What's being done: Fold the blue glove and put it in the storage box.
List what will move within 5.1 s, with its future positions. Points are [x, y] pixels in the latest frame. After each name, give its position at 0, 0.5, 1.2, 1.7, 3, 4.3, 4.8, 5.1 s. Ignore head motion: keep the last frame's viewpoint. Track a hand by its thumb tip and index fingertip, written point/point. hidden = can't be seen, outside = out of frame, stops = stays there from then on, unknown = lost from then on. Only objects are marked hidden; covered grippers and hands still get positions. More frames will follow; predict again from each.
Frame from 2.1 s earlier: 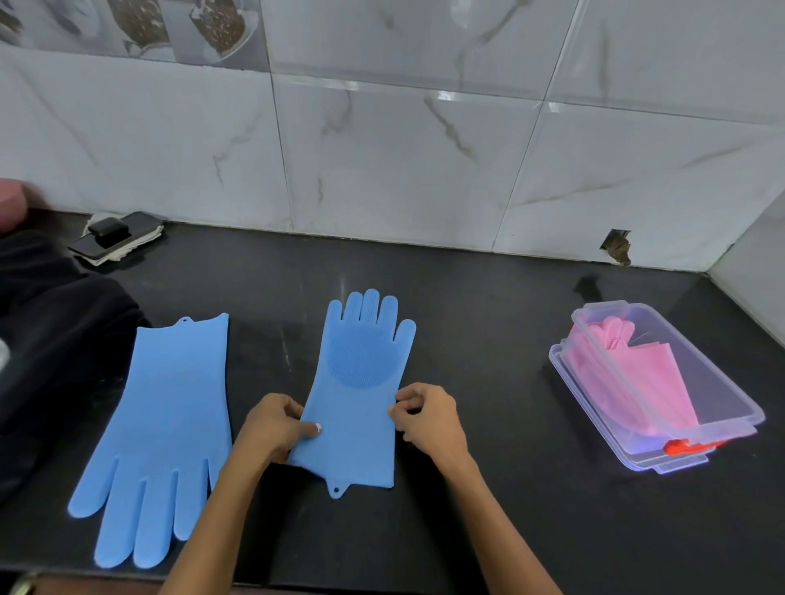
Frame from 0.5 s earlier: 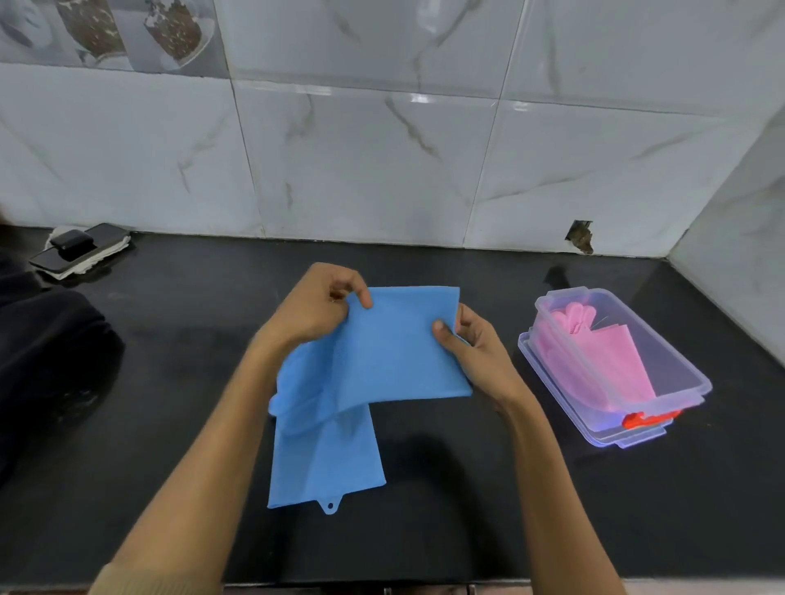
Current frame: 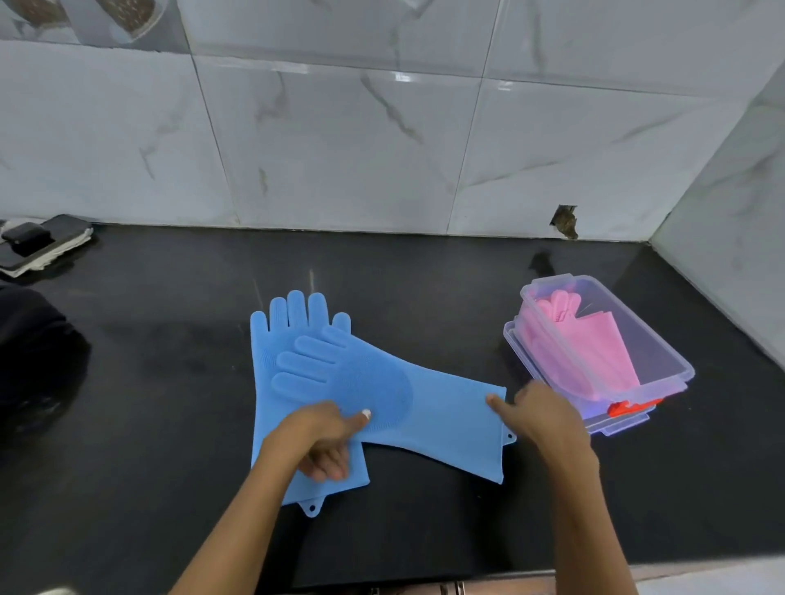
blue silicone glove: [282, 402] [282, 402] [282, 402] [299, 395] [312, 407] [297, 413] [321, 355] [406, 359]
blue silicone glove: [395, 399] [391, 396] [409, 375] [410, 381] [417, 392] [410, 408] stops
left hand: [370, 409]/[346, 461] [344, 398]/[344, 422] [359, 325]/[348, 343] [334, 348]/[343, 366] [280, 379]/[271, 388] [290, 374]/[302, 358] [336, 333]/[323, 287] [406, 348]/[390, 293]
right hand: [488, 398]/[516, 412] [373, 331]/[377, 343] [432, 321]/[439, 320] [438, 343]/[444, 345] [431, 360]/[448, 349] [327, 359]/[339, 361] [378, 319]/[374, 281] [447, 332]/[450, 296]

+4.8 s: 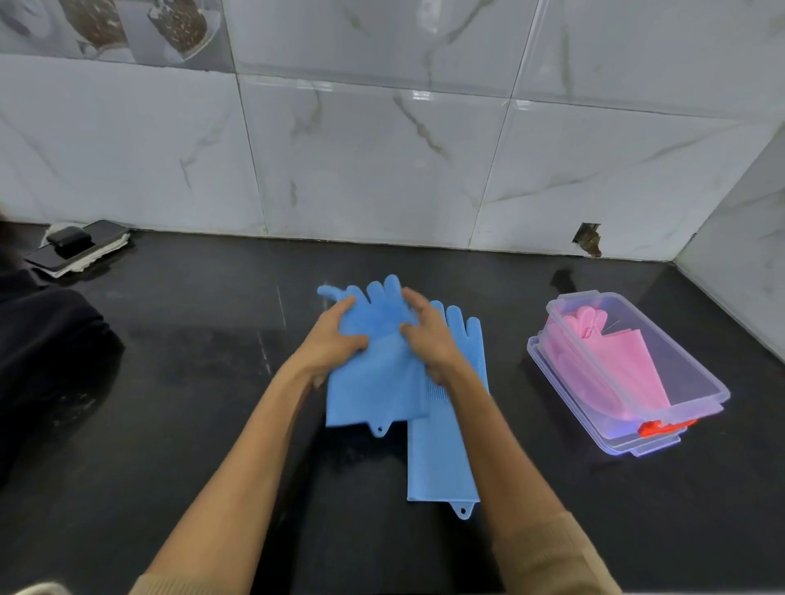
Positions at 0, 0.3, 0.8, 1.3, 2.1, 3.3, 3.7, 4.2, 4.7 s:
blue silicone glove: [374, 356] [448, 366] [442, 400] [446, 411] [369, 424] [378, 418] [378, 418] [380, 419] [385, 420]
blue silicone glove: [442, 423] [442, 423] [442, 423] [462, 423] [400, 437] [389, 422] [383, 434] [382, 431] [383, 426]
left hand: [363, 341]/[351, 295] [433, 359]/[417, 304] [402, 385]/[404, 372] [410, 386]/[400, 397] [338, 374]/[324, 387] [337, 447]/[326, 447] [336, 462]/[322, 474] [347, 501]/[332, 523] [352, 477]/[346, 478]
right hand: [405, 329]/[401, 292] [473, 345]/[476, 309] [474, 394]/[483, 422] [483, 391]/[495, 402] [419, 377]/[427, 397] [430, 442]/[445, 471] [440, 481]/[446, 483] [421, 505]/[442, 515] [443, 493]/[447, 484]

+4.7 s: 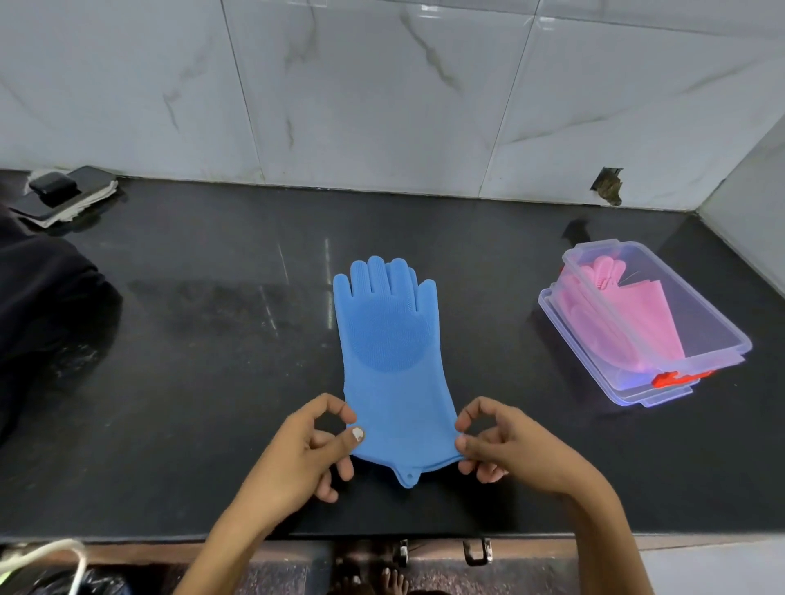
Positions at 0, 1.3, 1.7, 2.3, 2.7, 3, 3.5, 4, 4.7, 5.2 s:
blue silicone glove: [392, 371] [383, 308] [387, 310] [389, 307] [385, 308] [385, 311] [379, 323] [474, 268] [657, 293] [670, 297]
blue silicone glove: [395, 372] [385, 311] [389, 312] [391, 308] [387, 310] [387, 312] [380, 325] [475, 270] [654, 295] [667, 300]
left hand: [360, 425]/[354, 426] [340, 264]/[333, 280] [363, 287]/[331, 272] [344, 275]/[336, 281] [349, 283]/[326, 301] [360, 292]/[331, 302] [351, 310]/[342, 316] [453, 276]/[448, 262] [648, 301]/[594, 262] [628, 290]/[586, 254]
right hand: [451, 440]/[456, 432] [421, 290]/[438, 313] [422, 305]/[431, 308] [430, 359]/[425, 341] [419, 330]/[433, 324] [406, 293]/[417, 315] [401, 304]/[410, 316] [500, 249]/[500, 256] [685, 264]/[674, 271] [623, 273]/[611, 248]

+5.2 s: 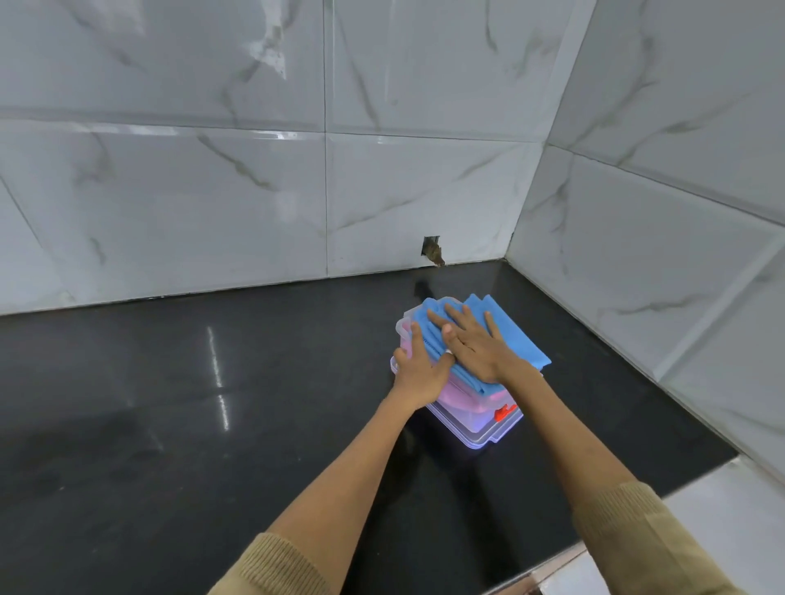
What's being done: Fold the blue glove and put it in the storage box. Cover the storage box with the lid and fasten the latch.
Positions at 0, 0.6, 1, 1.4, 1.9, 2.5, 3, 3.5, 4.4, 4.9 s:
blue silicone glove: [481, 343] [455, 364] [330, 404] [230, 433] [240, 416] [239, 422] [154, 408] [94, 486] [212, 440] [212, 440]
blue silicone glove: [482, 345] [456, 365] [330, 405] [233, 433] [242, 417] [241, 422] [160, 406] [100, 485] [222, 434] [222, 434]
clear storage box with red latches: [464, 371] [460, 371] [335, 408] [245, 434] [245, 434] [246, 429] [167, 413] [106, 493] [228, 438] [224, 446]
clear plastic lid: [459, 397] [453, 403] [347, 451] [239, 483] [239, 483] [239, 483] [239, 483] [239, 483] [332, 425] [277, 350]
left hand: [448, 345]/[413, 319] [421, 347]/[398, 313] [297, 379]/[296, 349] [207, 398]/[192, 343] [244, 429]/[218, 380] [205, 417]/[203, 402] [103, 405]/[115, 382] [39, 487]/[56, 463] [182, 417]/[186, 411] [177, 425]/[178, 420]
right hand: [442, 331]/[431, 310] [419, 356]/[421, 330] [310, 380]/[314, 350] [235, 403]/[223, 351] [248, 416]/[253, 365] [271, 399]/[281, 387] [220, 372]/[215, 358] [151, 444]/[154, 431] [289, 424]/[294, 423] [313, 357]/[323, 351]

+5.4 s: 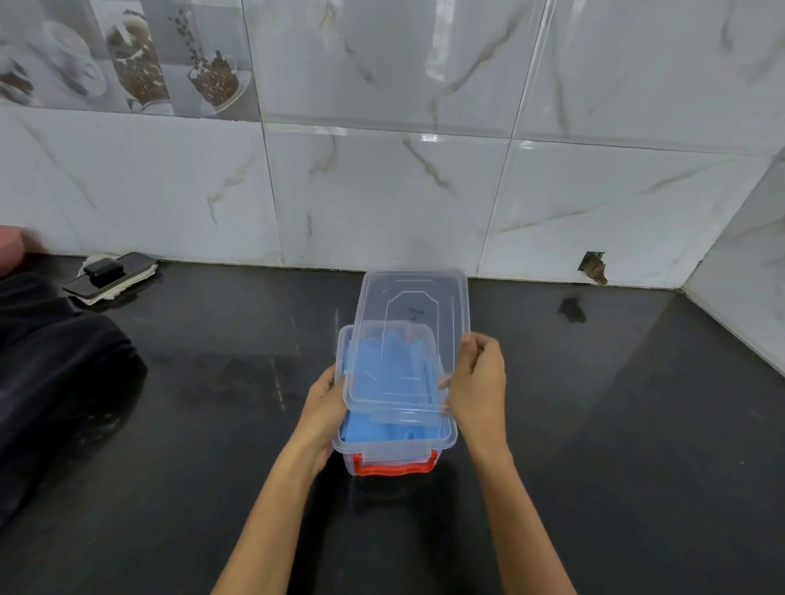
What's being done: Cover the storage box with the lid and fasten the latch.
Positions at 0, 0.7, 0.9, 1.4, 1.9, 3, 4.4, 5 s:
clear plastic lid: [408, 345] [388, 382] [388, 381] [391, 383] [391, 382] [394, 389] [393, 385] [398, 395]
left hand: [370, 364]/[370, 367] [348, 366]/[360, 362] [346, 367]/[356, 367] [349, 309]/[340, 334] [350, 307]/[341, 333] [347, 386]/[333, 403] [377, 416]/[380, 423] [277, 368]/[273, 356]
right hand: [470, 333]/[461, 336] [442, 373]/[441, 384] [438, 373]/[440, 379] [425, 304]/[429, 328] [422, 308]/[420, 331] [450, 378]/[452, 388] [426, 402]/[421, 434] [358, 429]/[361, 434]

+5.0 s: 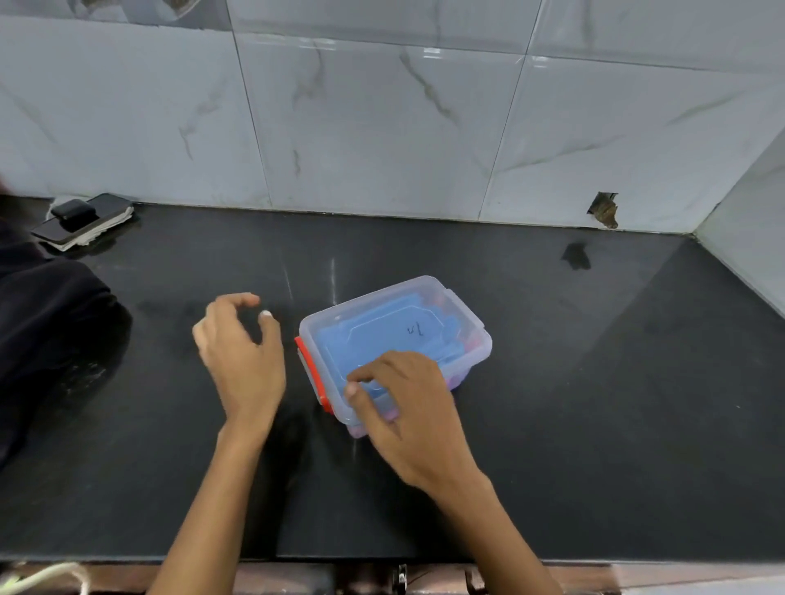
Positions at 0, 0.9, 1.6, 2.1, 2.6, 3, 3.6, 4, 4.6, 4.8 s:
clear storage box with red latches: [394, 356] [379, 347] [379, 323] [379, 323] [379, 324] [378, 326] [376, 335] [376, 336] [389, 348] [393, 349]
clear plastic lid: [394, 343] [379, 335] [378, 313] [379, 315] [379, 316] [377, 316] [376, 322] [375, 325] [390, 334] [395, 336]
left hand: [265, 316]/[260, 303] [383, 368]/[377, 367] [342, 371]/[351, 350] [371, 389]/[342, 349] [365, 394]/[346, 354] [356, 379]/[351, 357] [351, 373]/[350, 364] [300, 337]/[297, 307] [361, 357]/[326, 341] [287, 325]/[242, 332]
right hand: [352, 379]/[355, 384] [420, 353]/[418, 353] [403, 371]/[395, 358] [396, 385]/[405, 355] [403, 397]/[397, 357] [415, 384]/[403, 356] [415, 386]/[407, 364] [416, 376]/[478, 334] [459, 336]/[454, 325] [474, 320]/[478, 317]

